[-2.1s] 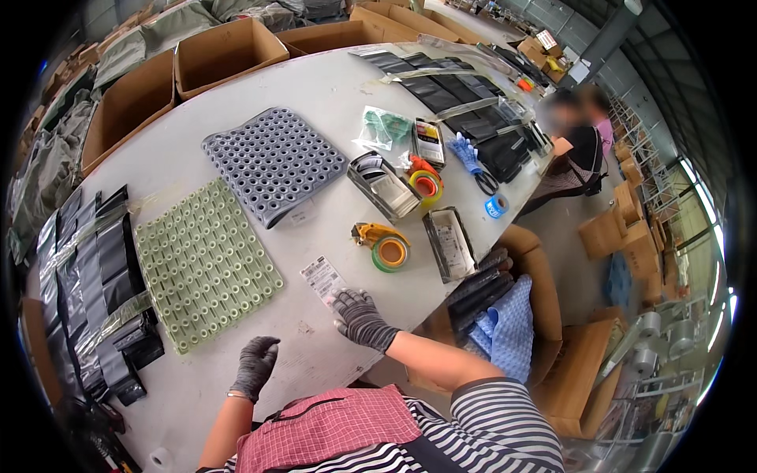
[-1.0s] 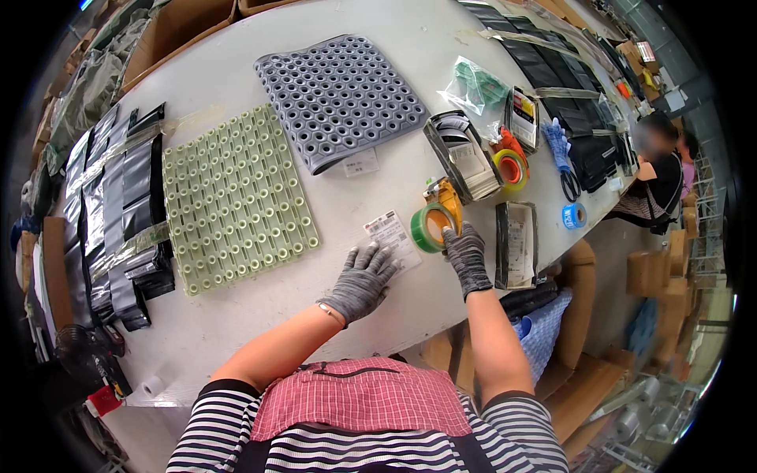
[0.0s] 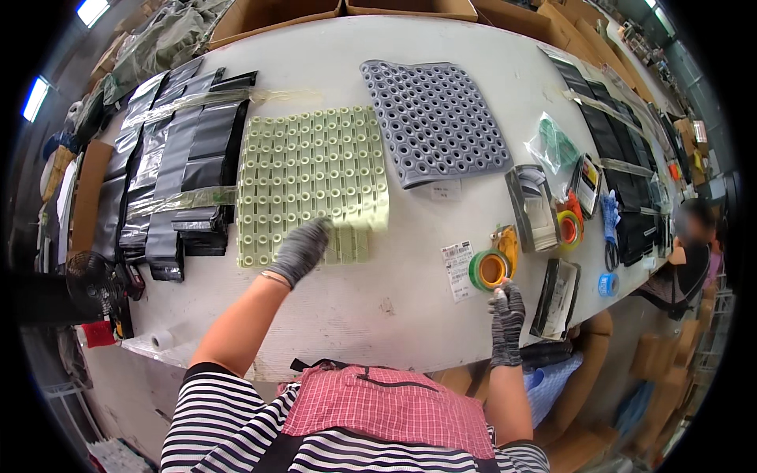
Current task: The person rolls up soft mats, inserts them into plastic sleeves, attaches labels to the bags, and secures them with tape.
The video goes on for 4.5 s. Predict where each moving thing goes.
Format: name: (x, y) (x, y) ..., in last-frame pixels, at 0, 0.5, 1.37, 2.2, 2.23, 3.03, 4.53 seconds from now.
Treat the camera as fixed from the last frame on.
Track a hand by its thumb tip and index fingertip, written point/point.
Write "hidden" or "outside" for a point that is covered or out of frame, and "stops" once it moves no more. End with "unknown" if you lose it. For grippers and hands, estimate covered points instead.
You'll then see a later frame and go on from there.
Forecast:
green perforated bath mat: (312, 184) (323, 266) (330, 212) (318, 235) (321, 237) (317, 244) (321, 248)
left hand: (325, 238)/(328, 224) (312, 372)/(328, 355) (248, 176)/(245, 147) (324, 353)/(334, 336) (321, 356)/(330, 342) (311, 352)/(309, 329) (299, 338)/(296, 329)
right hand: (497, 292)/(501, 280) (425, 247)/(388, 239) (384, 288)/(378, 273) (377, 325)/(364, 329) (377, 333)/(365, 337) (351, 355)/(355, 328) (344, 353)/(352, 338)

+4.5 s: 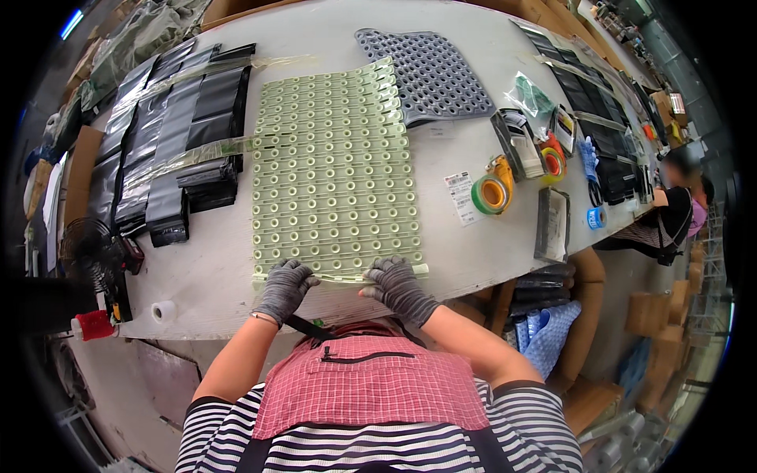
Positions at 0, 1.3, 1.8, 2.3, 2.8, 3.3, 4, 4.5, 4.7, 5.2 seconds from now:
green perforated bath mat: (336, 180) (332, 152) (333, 178) (337, 225) (339, 195) (343, 233) (343, 229) (341, 238) (343, 238) (338, 225)
left hand: (315, 283)/(310, 274) (333, 239)/(330, 219) (341, 233)/(332, 203) (347, 307)/(338, 273) (340, 227)/(331, 195) (336, 246)/(326, 229) (312, 248)/(295, 227) (325, 265)/(311, 232) (328, 266)/(314, 233) (315, 234)/(305, 218)
right hand: (363, 291)/(368, 277) (356, 240)/(356, 223) (357, 271)/(354, 238) (364, 296)/(360, 270) (358, 230)/(353, 202) (362, 251)/(365, 226) (391, 220)/(397, 205) (372, 259)/(376, 227) (377, 261)/(382, 230) (368, 229)/(372, 204)

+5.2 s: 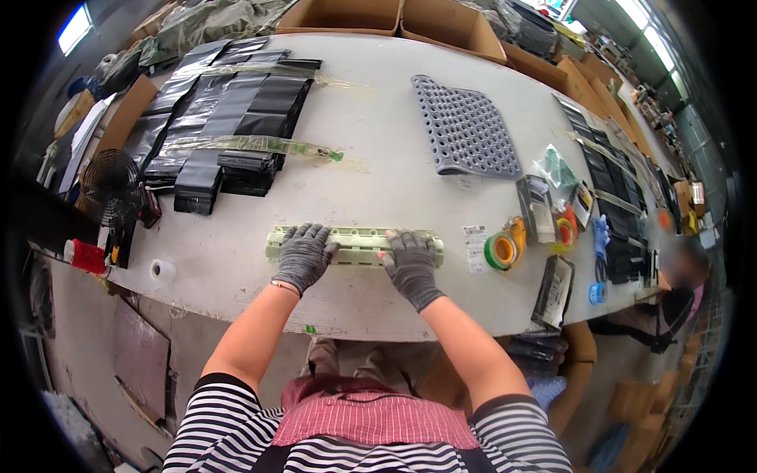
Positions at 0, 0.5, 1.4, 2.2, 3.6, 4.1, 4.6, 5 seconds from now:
left hand: (333, 249)/(327, 231) (342, 254)/(333, 228) (333, 273)/(324, 240) (335, 277)/(328, 244) (354, 405)/(354, 404) (348, 400)/(348, 400) (351, 399)/(351, 399) (354, 398)/(353, 397)
right hand: (383, 258)/(392, 236) (392, 261)/(402, 235) (390, 275)/(398, 245) (386, 276)/(393, 246) (377, 292)/(378, 279) (375, 279)/(379, 277) stops

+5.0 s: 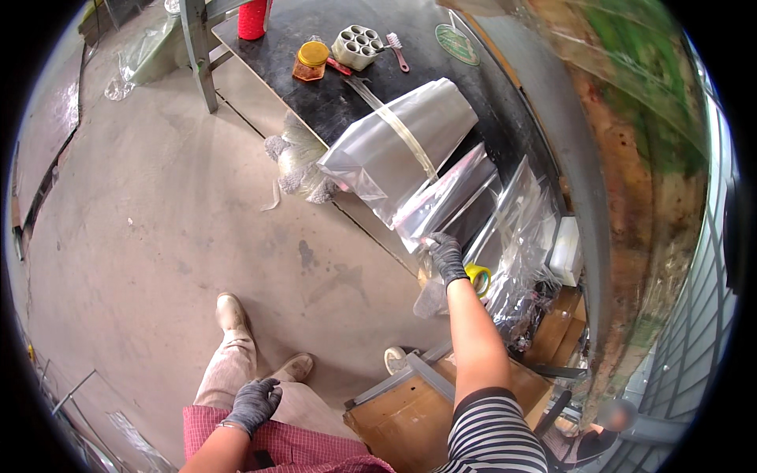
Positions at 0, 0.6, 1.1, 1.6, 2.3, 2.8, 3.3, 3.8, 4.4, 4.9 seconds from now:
clear plastic sleeve: (447, 199) (453, 203) (468, 207) (390, 346) hidden (714, 156) (666, 170) (633, 166) (630, 172) (647, 157)
left hand: (280, 391)/(276, 384) (289, 388)/(286, 382) (290, 387)/(288, 381) (354, 427)/(355, 402) unknown
right hand: (427, 242)/(427, 241) (464, 224)/(464, 224) (534, 190)/(530, 189) outside unknown

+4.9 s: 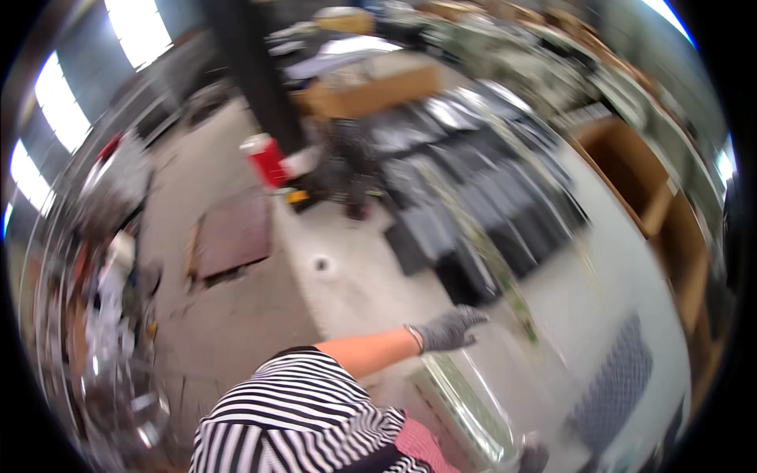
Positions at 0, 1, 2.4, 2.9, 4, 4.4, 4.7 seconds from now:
clear plastic sleeve: (497, 390) (479, 379) (508, 361) (520, 356) (526, 355) stops
left hand: (475, 340)/(485, 319) (407, 336)/(407, 318) (421, 334)/(412, 329) (416, 336)/(412, 329) (425, 331)/(424, 324) (409, 419)/(438, 406) (448, 407)/(470, 384)
right hand: (533, 442)/(528, 445) (571, 412)/(566, 413) (531, 448)/(524, 455) (510, 451)/(512, 457) (521, 456)/(524, 458) (461, 461)/(478, 449) (473, 432)/(492, 424)

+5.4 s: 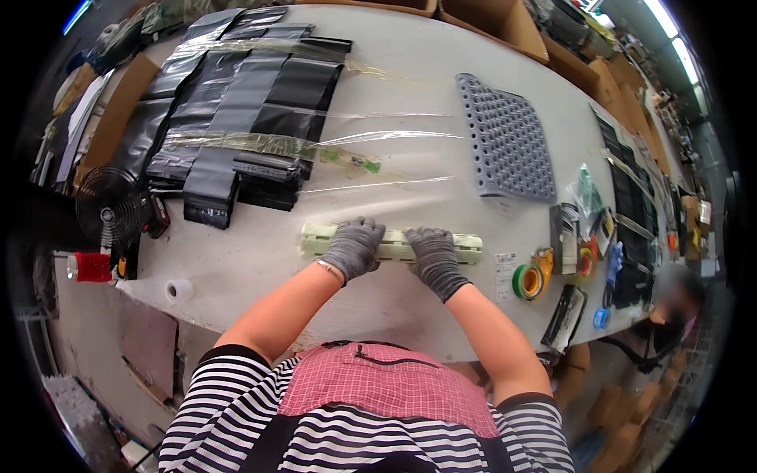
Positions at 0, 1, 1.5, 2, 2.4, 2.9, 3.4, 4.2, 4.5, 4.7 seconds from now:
green perforated bath mat: (392, 245) (382, 280) (383, 303) (384, 274) (377, 310) (375, 311) (377, 312) (381, 313) (384, 313) (374, 311)
clear plastic sleeve: (384, 177) (384, 243) (384, 273) (385, 253) (374, 291) (370, 286) (370, 285) (372, 290) (381, 292) (371, 290)
left hand: (376, 263)/(379, 231) (378, 303)/(377, 263) (376, 327)/(375, 294) (375, 290)/(377, 254) (368, 324)/(370, 298) (373, 330)/(371, 303) (375, 330)/(374, 302) (374, 331)/(373, 302) (371, 333)/(372, 303) (364, 331)/(362, 301)
right hand: (409, 265)/(407, 235) (395, 305)/(390, 264) (393, 323)/(388, 290) (396, 291)/(392, 256) (384, 331)/(389, 294) (377, 275)/(371, 258) (382, 250)/(381, 244) (554, 263)/(560, 254) (485, 369)/(486, 366) (478, 351)/(481, 347)

